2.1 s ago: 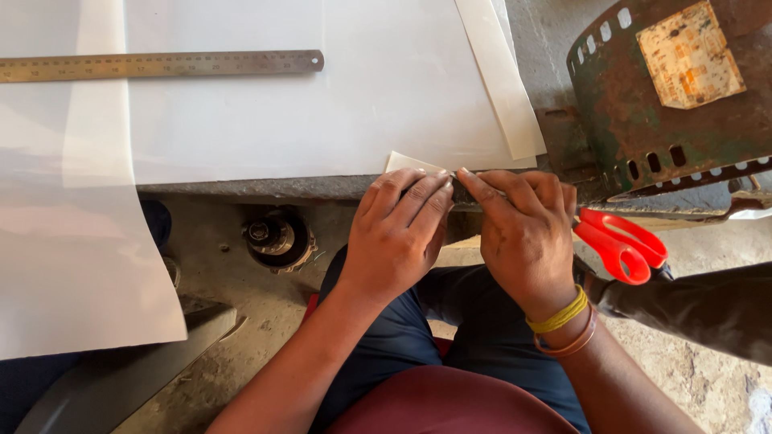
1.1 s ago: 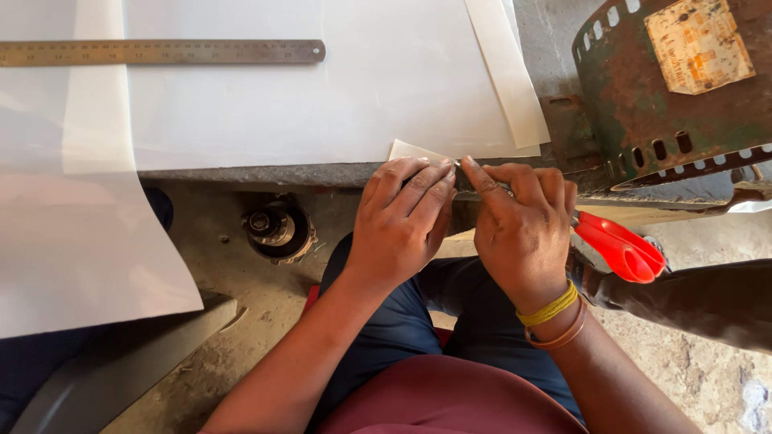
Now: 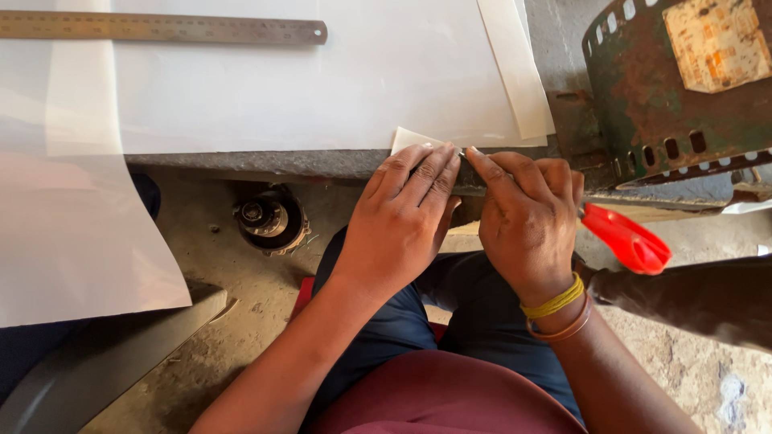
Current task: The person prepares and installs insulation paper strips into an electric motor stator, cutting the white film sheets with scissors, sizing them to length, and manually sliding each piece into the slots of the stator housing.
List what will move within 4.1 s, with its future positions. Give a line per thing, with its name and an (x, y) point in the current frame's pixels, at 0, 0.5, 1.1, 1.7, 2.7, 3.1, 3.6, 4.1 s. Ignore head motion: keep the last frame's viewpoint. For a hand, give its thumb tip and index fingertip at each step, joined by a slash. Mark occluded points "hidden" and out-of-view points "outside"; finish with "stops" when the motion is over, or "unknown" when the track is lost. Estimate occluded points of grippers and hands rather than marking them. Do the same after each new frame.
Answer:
red-handled scissors: (597, 221) (594, 218) (597, 209) (581, 214) (510, 90) stops
small folded white insulation paper piece: (416, 141) (413, 142) (411, 141) hidden (517, 281) (533, 279) (530, 283) (685, 181)
left hand: (453, 198)/(455, 154) (452, 192)/(455, 147) (450, 188)/(454, 145) (475, 222)/(482, 213) (500, 279)/(511, 266) (519, 289)/(519, 275) (505, 272)/(506, 253) (480, 269)/(475, 248)
right hand: (497, 184)/(470, 152) (496, 188)/(468, 155) (491, 196)/(464, 173) (624, 123)/(636, 58) (530, 305)/(526, 293) (533, 306)/(539, 285) (521, 308)/(531, 265) (664, 184)/(709, 165)

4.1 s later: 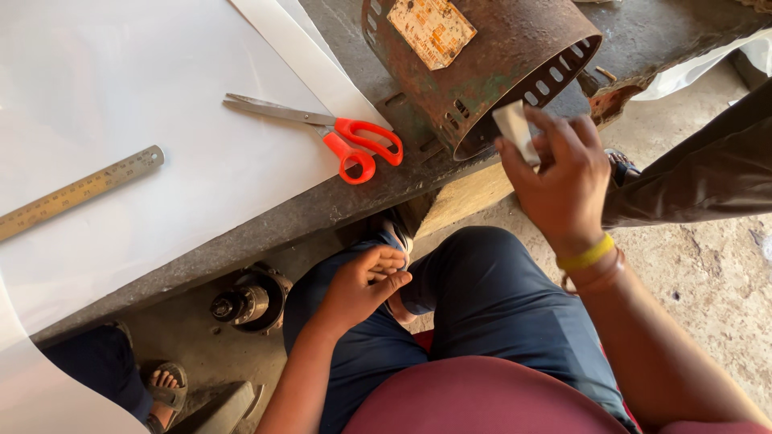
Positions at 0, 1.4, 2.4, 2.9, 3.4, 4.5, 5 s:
small folded white insulation paper piece: (516, 130) (511, 118) (508, 113) (508, 107) (502, 95) hidden hidden
right hand: (502, 140)/(526, 108) (490, 108)/(510, 87) (485, 155)/(501, 131) (480, 172)/(504, 127) (461, 171)/(491, 115) (497, 110)/(509, 111) (451, 82)/(454, 66)

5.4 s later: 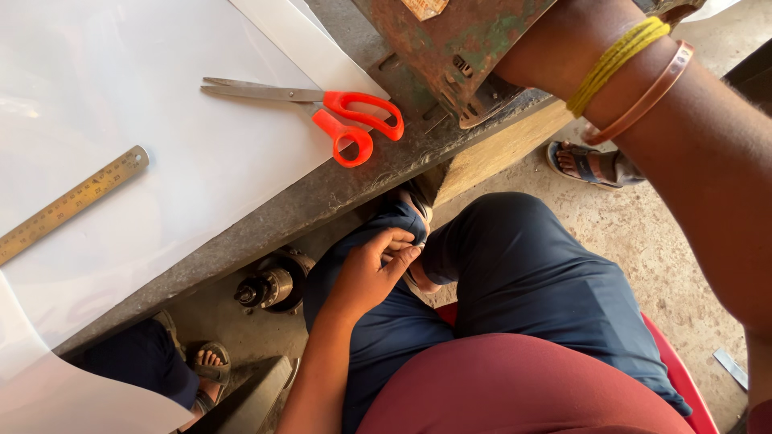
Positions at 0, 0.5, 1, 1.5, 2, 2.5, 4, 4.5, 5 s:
long white insulation paper strip: (304, 46) (304, 46) (304, 46) (304, 46) (304, 46) (304, 46) (406, 178) (471, 203) (445, 251)
left hand: (416, 250)/(412, 239) (417, 251)/(413, 239) (416, 250)/(412, 237) (413, 250)/(408, 238) (410, 256)/(405, 246) (409, 254)/(401, 246) (439, 286)/(439, 278) (427, 278)/(419, 277) (404, 257)/(407, 237)

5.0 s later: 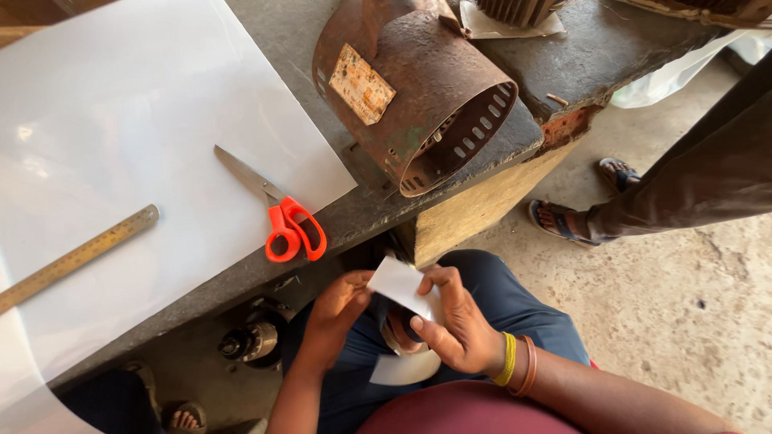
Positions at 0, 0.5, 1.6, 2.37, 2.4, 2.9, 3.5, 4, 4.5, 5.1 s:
red-handled scissors: (280, 205) (280, 205) (280, 205) (280, 205) (280, 205) (303, 198) (416, 251) (330, 191) stops
long white insulation paper strip: (404, 289) (400, 313) (394, 290) (373, 270) (372, 280) (376, 304) (371, 290) (376, 297) (415, 345) (415, 345)
left hand: (369, 293)/(376, 275) (386, 315)/(378, 280) (393, 302)/(400, 289) (375, 281)/(383, 286) (374, 282)/(381, 286) (361, 280)/(370, 276) (366, 279)/(375, 281) (369, 284)/(379, 282) (380, 337)/(388, 326) (391, 384)/(394, 366)
right hand: (420, 323)/(421, 285) (401, 344)/(400, 311) (396, 323)/(403, 289) (306, 288)/(294, 264) (295, 290)/(279, 265) (309, 266)/(293, 241) (433, 287)/(433, 257) (383, 249)/(376, 213) (452, 282)/(434, 289) (450, 276)/(418, 309)

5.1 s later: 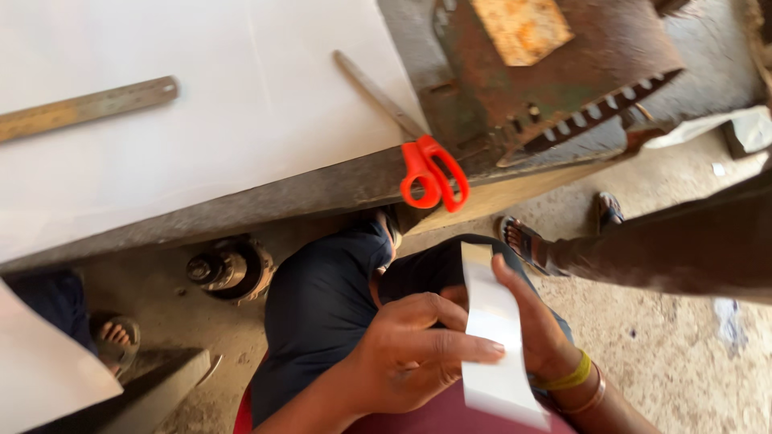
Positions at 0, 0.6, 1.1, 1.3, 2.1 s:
long white insulation paper strip: (495, 332) (570, 274) (473, 296) (471, 300) (445, 285)
left hand: (479, 370)/(498, 353) (456, 329)/(475, 293) (438, 315)/(437, 256) (438, 323)/(437, 261) (421, 284)/(414, 257)
right hand: (503, 264)/(458, 289) (588, 257)/(613, 238) (486, 337)/(504, 304) (478, 338)/(490, 302) (467, 312)/(462, 291)

